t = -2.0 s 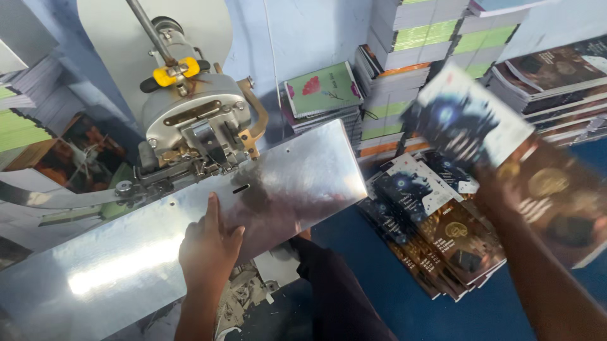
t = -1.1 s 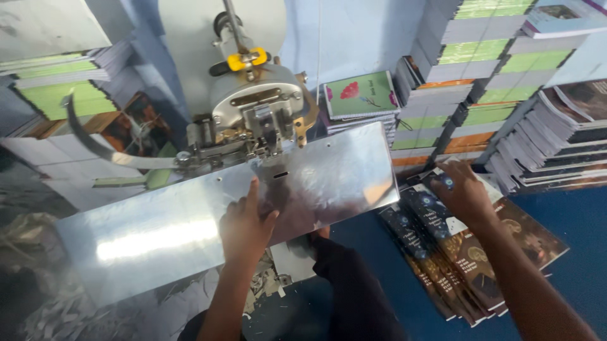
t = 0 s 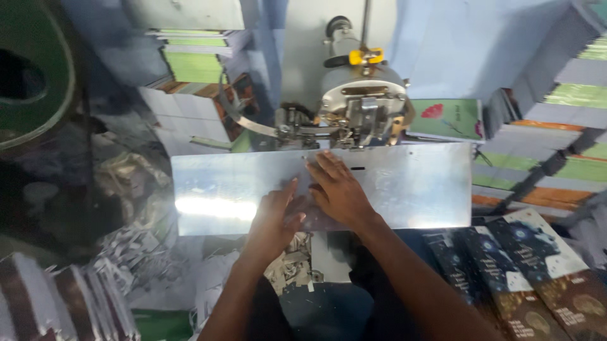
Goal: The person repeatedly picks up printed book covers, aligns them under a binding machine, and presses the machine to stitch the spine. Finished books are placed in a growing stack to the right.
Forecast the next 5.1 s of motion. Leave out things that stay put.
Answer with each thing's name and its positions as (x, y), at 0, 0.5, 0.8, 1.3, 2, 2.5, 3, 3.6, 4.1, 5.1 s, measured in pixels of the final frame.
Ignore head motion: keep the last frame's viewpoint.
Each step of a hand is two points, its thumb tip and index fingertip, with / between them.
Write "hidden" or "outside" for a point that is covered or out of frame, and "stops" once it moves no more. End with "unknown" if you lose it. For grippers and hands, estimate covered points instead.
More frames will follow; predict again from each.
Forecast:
blue and brown printed booklet: hidden hidden hidden hidden hidden outside outside outside outside (11, 300)
left hand: (299, 218)/(293, 180) (119, 248)/(88, 216) (74, 243)/(40, 216) (106, 194)/(93, 177) (45, 253)/(35, 238) (16, 321)/(4, 310) (113, 292)/(91, 278) (61, 223)/(41, 217) (57, 227)/(33, 219) (64, 222)/(44, 215)
right hand: (314, 191)/(312, 167) (299, 196)/(300, 166) (299, 195)/(300, 165) (300, 193)/(302, 163) (301, 194)/(303, 165) (220, 223)/(226, 204) (99, 249)/(97, 253) (172, 222)/(162, 217) (171, 226)/(164, 222) (193, 230)/(187, 227)

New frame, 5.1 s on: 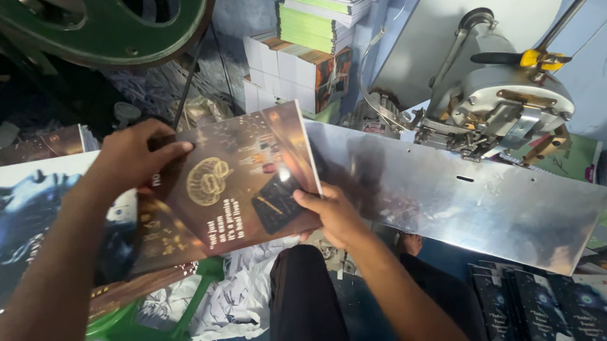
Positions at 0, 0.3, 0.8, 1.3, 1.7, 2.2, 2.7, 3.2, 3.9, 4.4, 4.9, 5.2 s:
blue and brown printed booklet: (138, 207) (173, 200) (197, 196) (231, 166) (259, 159) (243, 170) (217, 153) (220, 111) (265, 145) (290, 154) (308, 160) (330, 166)
left hand: (187, 150)/(168, 138) (137, 155)/(120, 153) (91, 147)/(64, 154) (95, 131)/(75, 134) (91, 124)/(76, 124) (92, 116)/(83, 109) (99, 94)/(93, 82) (123, 73)/(120, 58) (152, 84)/(155, 70) (192, 101)/(197, 90) (213, 109)/(217, 95) (226, 112)/(232, 95)
right hand: (300, 194)/(289, 189) (329, 193)/(318, 186) (355, 197)/(344, 188) (385, 193)/(377, 191) (408, 204)/(397, 199) (443, 204)/(422, 219) (408, 213)/(392, 217) (375, 171)/(371, 182) (393, 151)/(393, 157) (418, 155)/(422, 173) (443, 162)/(442, 178) (464, 165)/(467, 185)

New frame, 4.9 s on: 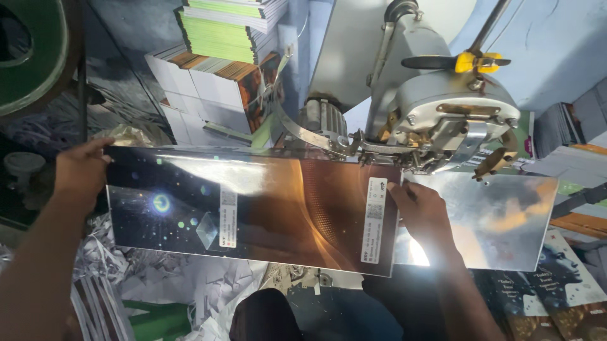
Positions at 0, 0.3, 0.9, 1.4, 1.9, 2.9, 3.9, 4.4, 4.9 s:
blue and brown printed booklet: (242, 206) (268, 208) (292, 212) (295, 213) (296, 214) (337, 214) (360, 219) (381, 221) (389, 221)
left hand: (113, 160)/(115, 142) (130, 162)/(133, 139) (152, 167)/(161, 147) (159, 166)/(164, 148) (158, 166)/(165, 147) (203, 163)/(207, 149) (224, 167)/(228, 155) (246, 173)/(250, 160) (252, 171)/(247, 152)
right hand: (392, 186)/(394, 201) (415, 186)/(421, 205) (436, 195)/(452, 176) (437, 198)/(449, 167) (438, 202)/(449, 172) (476, 203)/(487, 172) (499, 201)/(507, 174) (525, 200)/(533, 172) (538, 197)/(539, 174)

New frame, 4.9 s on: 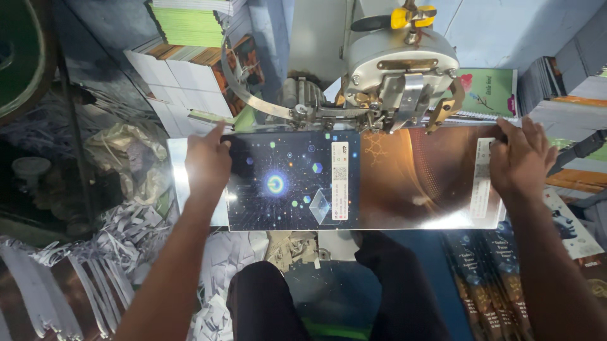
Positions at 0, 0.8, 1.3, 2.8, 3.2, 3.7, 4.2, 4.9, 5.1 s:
blue and brown printed booklet: (359, 180) (391, 184) (406, 184) (457, 184) (457, 185) (467, 187) (486, 183) (499, 181) (501, 182)
left hand: (227, 144)/(221, 126) (253, 162)/(261, 146) (268, 162)/(276, 145) (318, 165)/(326, 149) (321, 163)/(328, 149) (335, 168)/(340, 153) (349, 174)/(349, 153) (358, 176)/(359, 153) (358, 176)/(359, 154)
right hand: (499, 145)/(501, 124) (398, 148)/(407, 126) (411, 149)/(421, 122) (424, 149)/(428, 127) (426, 148)/(433, 130) (390, 155)/(397, 129) (406, 153)/(413, 125) (417, 152)/(426, 130) (416, 152)/(426, 129)

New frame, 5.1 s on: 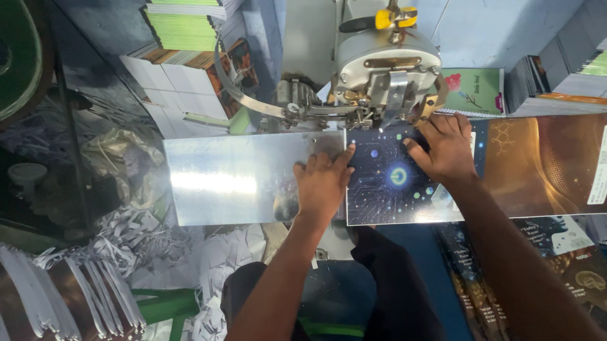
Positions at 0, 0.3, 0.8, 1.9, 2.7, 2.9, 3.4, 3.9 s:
blue and brown printed booklet: (485, 170) (486, 172) (489, 173) outside outside (595, 269) (558, 275) (558, 275)
right hand: (407, 146)/(416, 124) (415, 150)/(420, 127) (489, 158)/(466, 120) outside outside (559, 277)/(570, 260) (587, 224)/outside (517, 179)/(542, 141)

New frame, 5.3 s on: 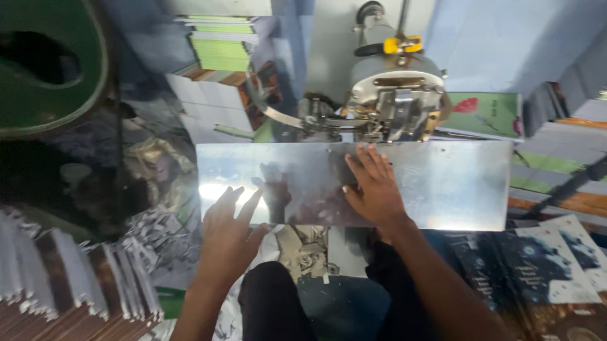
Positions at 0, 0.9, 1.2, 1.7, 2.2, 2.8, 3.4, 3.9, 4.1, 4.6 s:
blue and brown printed booklet: hidden outside outside outside outside outside outside (31, 290) (35, 288) (39, 283)
left hand: (266, 228)/(258, 189) (65, 281)/(4, 250) (34, 301)/outside outside (7, 323)/outside (126, 287)/(105, 269) (128, 227)/(114, 218) (127, 198)/(115, 193) stops
right hand: (347, 189)/(350, 157) (340, 191)/(344, 157) (341, 192)/(343, 159) (341, 192)/(345, 159) (337, 190)/(346, 160) (175, 250)/(162, 262) (209, 222)/(202, 207) (228, 226)/(221, 215) (227, 230)/(222, 221) (234, 245)/(229, 238)

